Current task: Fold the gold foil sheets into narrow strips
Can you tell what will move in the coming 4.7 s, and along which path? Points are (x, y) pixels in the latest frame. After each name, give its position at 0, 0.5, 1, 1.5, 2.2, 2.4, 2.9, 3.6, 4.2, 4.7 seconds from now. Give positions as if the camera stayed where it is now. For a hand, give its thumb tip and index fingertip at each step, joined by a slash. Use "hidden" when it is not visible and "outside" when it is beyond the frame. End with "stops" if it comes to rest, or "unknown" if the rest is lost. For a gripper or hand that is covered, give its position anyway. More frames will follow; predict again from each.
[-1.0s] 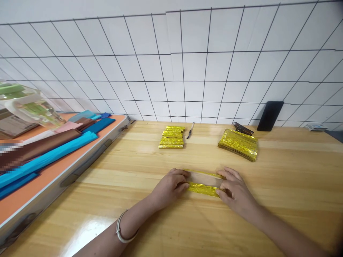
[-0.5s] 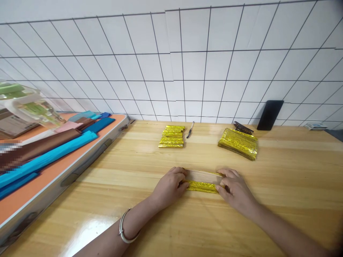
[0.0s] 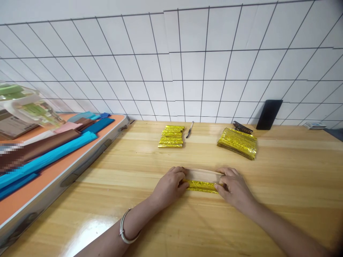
left hand: (186, 183)/(183, 186) (194, 192)/(199, 191) (201, 210)/(205, 194) (203, 215)/(207, 193) (204, 216)/(208, 193) (204, 216)/(209, 193) (203, 215)/(208, 193) (194, 215)/(204, 193) (183, 208)/(185, 204) (185, 178)/(190, 173)
right hand: (218, 186)/(223, 190) (218, 186)/(223, 190) (219, 186)/(223, 190) (219, 186)/(224, 190) (219, 185)/(224, 190) (223, 183)/(226, 185) (210, 206)/(206, 192) (207, 217)/(208, 195) (204, 223)/(206, 198) (205, 216)/(203, 194)

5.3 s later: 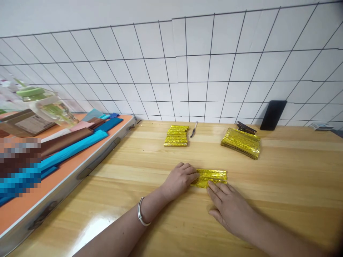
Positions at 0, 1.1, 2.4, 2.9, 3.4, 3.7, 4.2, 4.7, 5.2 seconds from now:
left hand: (196, 179)/(201, 176) (202, 193)/(200, 176) (206, 205)/(201, 176) (206, 201)/(202, 173) (206, 196)/(201, 170) (213, 199)/(204, 170) (214, 198)/(208, 170) (214, 198)/(208, 170) (209, 195)/(209, 170)
right hand: (208, 210)/(207, 190) (209, 210)/(208, 190) (223, 185)/(218, 179) (222, 182)/(216, 175) (222, 179)/(216, 172) unknown

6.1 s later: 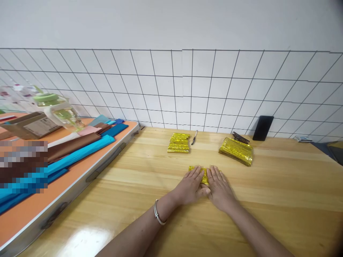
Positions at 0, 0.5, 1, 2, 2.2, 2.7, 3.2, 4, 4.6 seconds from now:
left hand: (208, 192)/(205, 172) (221, 194)/(215, 169) (213, 193)/(208, 170) (193, 177)/(196, 169) (192, 176)/(195, 170) (193, 175)/(195, 172) (193, 173)/(195, 173) (193, 173)/(194, 174) (192, 173)/(193, 176)

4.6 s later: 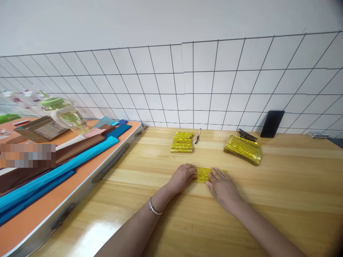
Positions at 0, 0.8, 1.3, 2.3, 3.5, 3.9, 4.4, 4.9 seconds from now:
left hand: (196, 175)/(197, 177) (193, 172)/(196, 174) (216, 201)/(210, 169) (208, 204)/(206, 173) unknown
right hand: (208, 182)/(210, 173) (204, 177)/(202, 166) (206, 177)/(204, 165) (205, 176)/(203, 167) (208, 178)/(205, 165) (211, 181)/(209, 167) (221, 181)/(218, 167) (221, 180)/(218, 166)

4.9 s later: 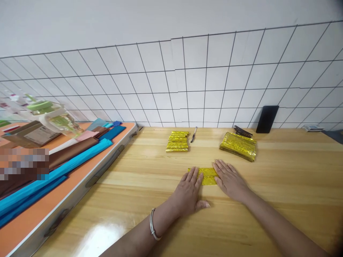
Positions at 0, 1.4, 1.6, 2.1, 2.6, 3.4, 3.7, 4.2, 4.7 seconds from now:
left hand: (210, 206)/(204, 175) (206, 199)/(207, 178) (206, 207)/(209, 182) (210, 214)/(210, 180) (211, 215)/(211, 182) unknown
right hand: (217, 178)/(214, 164) (210, 177)/(202, 170) (210, 176)/(202, 170) (206, 169)/(199, 164) (204, 160)/(200, 151) (197, 164)/(196, 155) (198, 154)/(197, 146) (213, 177)/(208, 169) (211, 191)/(207, 174)

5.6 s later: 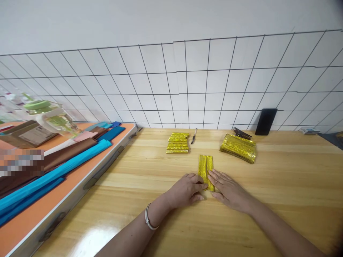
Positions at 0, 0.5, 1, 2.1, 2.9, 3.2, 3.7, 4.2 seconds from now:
left hand: (204, 200)/(209, 187) (205, 201)/(211, 186) (204, 202)/(210, 186) (204, 194)/(210, 186) (205, 195)/(211, 186) (205, 197)/(211, 187) (209, 201)/(212, 184) (213, 208)/(215, 188)

